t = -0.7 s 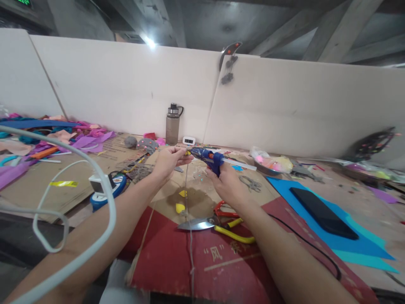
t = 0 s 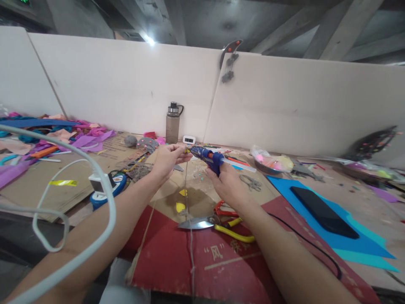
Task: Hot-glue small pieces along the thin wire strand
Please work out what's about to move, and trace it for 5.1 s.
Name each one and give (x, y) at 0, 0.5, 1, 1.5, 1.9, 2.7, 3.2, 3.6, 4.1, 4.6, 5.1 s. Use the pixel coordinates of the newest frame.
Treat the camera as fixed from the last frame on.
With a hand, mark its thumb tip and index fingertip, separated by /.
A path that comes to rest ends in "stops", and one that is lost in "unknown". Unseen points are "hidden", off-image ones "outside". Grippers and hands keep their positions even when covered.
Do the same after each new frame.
blue hot glue gun: (210, 157) (211, 158) (215, 154) (221, 165) (224, 168) (233, 177) stops
thin wire strand with small yellow piece at its tip: (187, 198) (187, 199) (187, 198) (187, 199) (190, 198) (199, 200) (199, 199) (199, 199) (204, 199) (205, 197) (209, 197)
left hand: (187, 146)/(186, 150) (186, 145)/(186, 149) (186, 144)/(184, 148) (189, 146)/(188, 147) (187, 148)/(189, 149) (193, 147)/(191, 148) (192, 147)/(192, 149) (192, 148)/(191, 151) (194, 149)/(192, 152) (192, 146)/(196, 149) (178, 140)/(176, 150)
right hand: (208, 167)/(206, 162) (208, 167)/(207, 160) (210, 165)/(211, 161) (217, 171)/(224, 174) (206, 154)/(210, 151) (197, 150)/(196, 155) (199, 149)/(198, 156) (199, 149)/(200, 156) (200, 148)/(200, 154) (204, 148)/(204, 154) (206, 149)/(205, 153)

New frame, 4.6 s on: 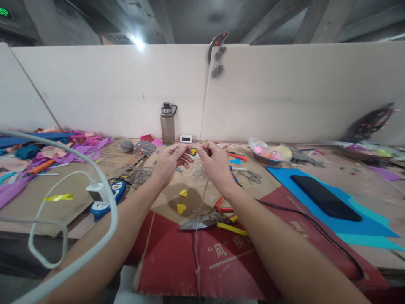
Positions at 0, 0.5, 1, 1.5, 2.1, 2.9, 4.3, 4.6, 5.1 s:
blue hot glue gun: (232, 173) (232, 173) (232, 173) (232, 173) (232, 173) (232, 173) (232, 173) (219, 167) (217, 133)
thin wire strand with small yellow piece at its tip: (204, 197) (208, 196) (210, 197) (209, 195) (210, 196) (210, 197) (164, 196) (169, 189) (166, 186)
left hand: (186, 147)/(191, 150) (172, 142)/(171, 152) (191, 156)/(194, 155) (190, 156)/(192, 156) (194, 152)/(195, 155) (189, 155)/(190, 158) (150, 134)/(147, 138) (162, 136)/(162, 140) (171, 141)/(172, 145)
right hand: (199, 148)/(199, 153) (201, 148)/(200, 152) (198, 152)/(197, 155) (196, 153)/(196, 156) (198, 152)/(196, 154) (196, 154)/(193, 151) (196, 174)/(200, 183) (223, 172)/(232, 177) (213, 150)/(213, 146)

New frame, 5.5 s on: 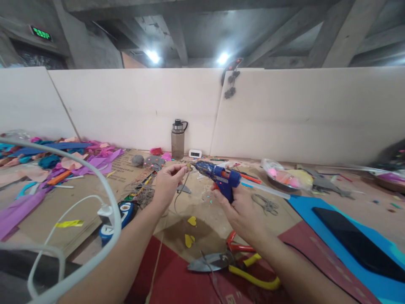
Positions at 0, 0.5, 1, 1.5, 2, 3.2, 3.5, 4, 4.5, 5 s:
blue hot glue gun: (221, 177) (219, 179) (217, 180) (218, 180) (218, 181) (219, 181) (227, 175) (225, 192) (236, 200) (236, 200)
thin wire strand with small yellow piece at its tip: (176, 211) (176, 212) (177, 212) (176, 213) (176, 213) (175, 213) (176, 215) (176, 219) (198, 213) (209, 219)
left hand: (187, 168)/(188, 170) (189, 168)/(189, 172) (189, 169)/(190, 171) (189, 169)/(189, 171) (189, 169)/(189, 173) (189, 168)/(188, 172) (184, 165)/(183, 168) (186, 168)/(186, 170) (193, 174)/(193, 174) (199, 174)/(198, 173)
right hand: (217, 189)/(215, 185) (215, 191)/(212, 183) (215, 191)/(212, 183) (216, 192)/(213, 184) (216, 192)/(213, 184) (216, 192)/(214, 187) (223, 183)/(222, 185) (228, 187)/(235, 192) (196, 175)/(203, 170) (203, 172)/(204, 177)

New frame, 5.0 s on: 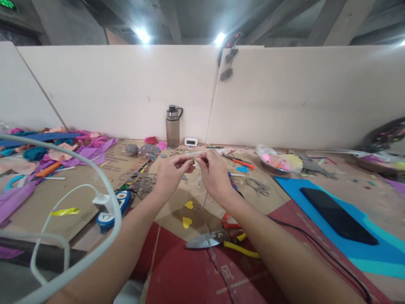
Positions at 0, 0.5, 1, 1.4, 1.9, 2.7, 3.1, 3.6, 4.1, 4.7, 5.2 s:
blue hot glue gun: (232, 181) (232, 181) (232, 181) (232, 181) (232, 181) (232, 181) (232, 181) (232, 181) (232, 181) (232, 181) (217, 180)
thin wire strand with small yellow piece at its tip: (204, 202) (206, 203) (206, 203) (206, 203) (207, 203) (209, 203) (208, 204) (208, 205) (208, 205) (187, 194) (189, 205)
left hand: (194, 160)/(193, 159) (194, 163)/(196, 161) (191, 162)/(192, 163) (190, 161)/(190, 163) (190, 160)/(191, 163) (191, 158)/(196, 164) (194, 168)/(197, 168) (191, 162)/(190, 164) (191, 161)/(191, 164) (175, 149)/(173, 151) (179, 152)/(179, 152)
right hand: (198, 158)/(199, 163) (199, 155)/(201, 163) (198, 157)/(201, 166) (195, 159)/(198, 164) (196, 161)/(197, 165) (200, 161)/(200, 165) (199, 165)/(199, 168) (198, 166)/(197, 168) (197, 162)/(196, 169) (196, 184)/(186, 187) (224, 186)/(227, 186)

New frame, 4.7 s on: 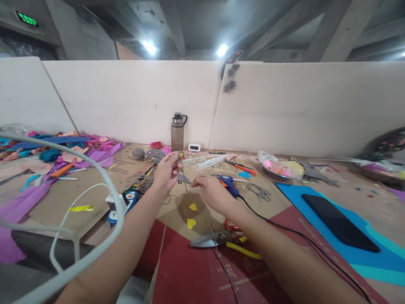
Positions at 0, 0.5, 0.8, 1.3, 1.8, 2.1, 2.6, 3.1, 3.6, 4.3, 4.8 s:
blue hot glue gun: (229, 184) (221, 182) (221, 170) (214, 162) (212, 163) (211, 164) (212, 165) (216, 163) (221, 174) (230, 185) (230, 185)
thin wire strand with small yellow piece at its tip: (192, 195) (193, 205) (193, 203) (193, 198) (192, 198) (192, 198) (192, 198) (192, 198) (192, 203) (198, 203) (199, 202)
left hand: (181, 153)/(179, 155) (184, 155)/(185, 155) (183, 155)/(183, 156) (184, 156)/(183, 159) (187, 157)/(185, 160) (188, 157)/(188, 161) (188, 157)/(188, 160) (186, 157)/(185, 159) (185, 156)/(185, 156) (188, 159)/(189, 158) (193, 160)/(194, 158)
right hand: (200, 186)/(190, 189) (227, 189)/(230, 190) (224, 179)/(223, 177) (214, 176)/(212, 168) (213, 177)/(211, 169) (213, 177)/(210, 171) (213, 178)/(211, 173) (215, 178)/(215, 172) (227, 182)/(228, 183) (192, 162)/(196, 159) (197, 160)/(196, 164)

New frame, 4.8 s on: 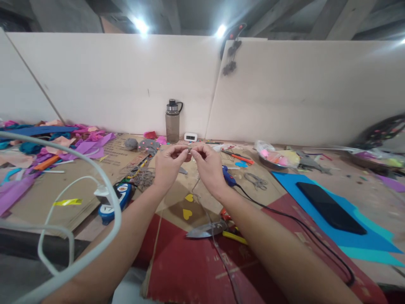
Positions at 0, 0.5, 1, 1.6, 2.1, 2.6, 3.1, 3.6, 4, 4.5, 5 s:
left hand: (189, 150)/(190, 148) (187, 149)/(188, 150) (188, 151)/(188, 152) (193, 152)/(193, 153) (194, 152)/(194, 155) (192, 157)/(193, 154) (190, 149)/(191, 155) (194, 154)/(195, 156) (188, 151)/(190, 153) (190, 158)/(192, 159) (188, 159)/(190, 158)
right hand: (193, 150)/(192, 154) (191, 151)/(190, 158) (191, 150)/(192, 157) (196, 150)/(195, 154) (196, 153)/(196, 157) (197, 153)/(197, 159) stops

